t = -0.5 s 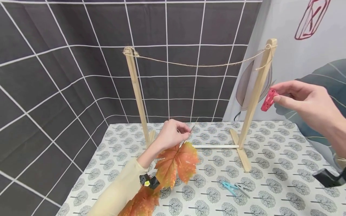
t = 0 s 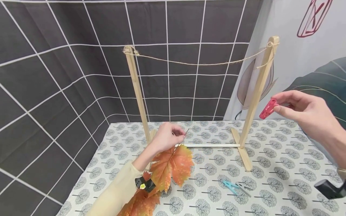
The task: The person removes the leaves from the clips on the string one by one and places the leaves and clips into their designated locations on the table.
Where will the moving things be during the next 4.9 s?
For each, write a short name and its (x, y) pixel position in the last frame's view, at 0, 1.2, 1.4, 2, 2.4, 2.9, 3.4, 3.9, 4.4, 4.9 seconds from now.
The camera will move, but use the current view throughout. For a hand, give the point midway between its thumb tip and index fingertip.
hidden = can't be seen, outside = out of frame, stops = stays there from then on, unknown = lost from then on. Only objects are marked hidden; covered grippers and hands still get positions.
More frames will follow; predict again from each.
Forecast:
orange maple leaf: (171, 166) (156, 178) (153, 182) (146, 188) (143, 191) (141, 194) (140, 198) stops
red clothespin: (268, 109) (265, 139) (265, 143) (261, 151) (260, 157) (262, 165) (261, 173) (260, 178) (258, 181) (256, 183)
left hand: (187, 138) (173, 150) (170, 153) (164, 158) (160, 161) (158, 165) (156, 171) (156, 174) (156, 175) (157, 176)
right hand: (276, 105) (273, 136) (273, 141) (269, 152) (267, 159) (270, 169) (270, 177) (268, 181) (265, 184) (264, 185)

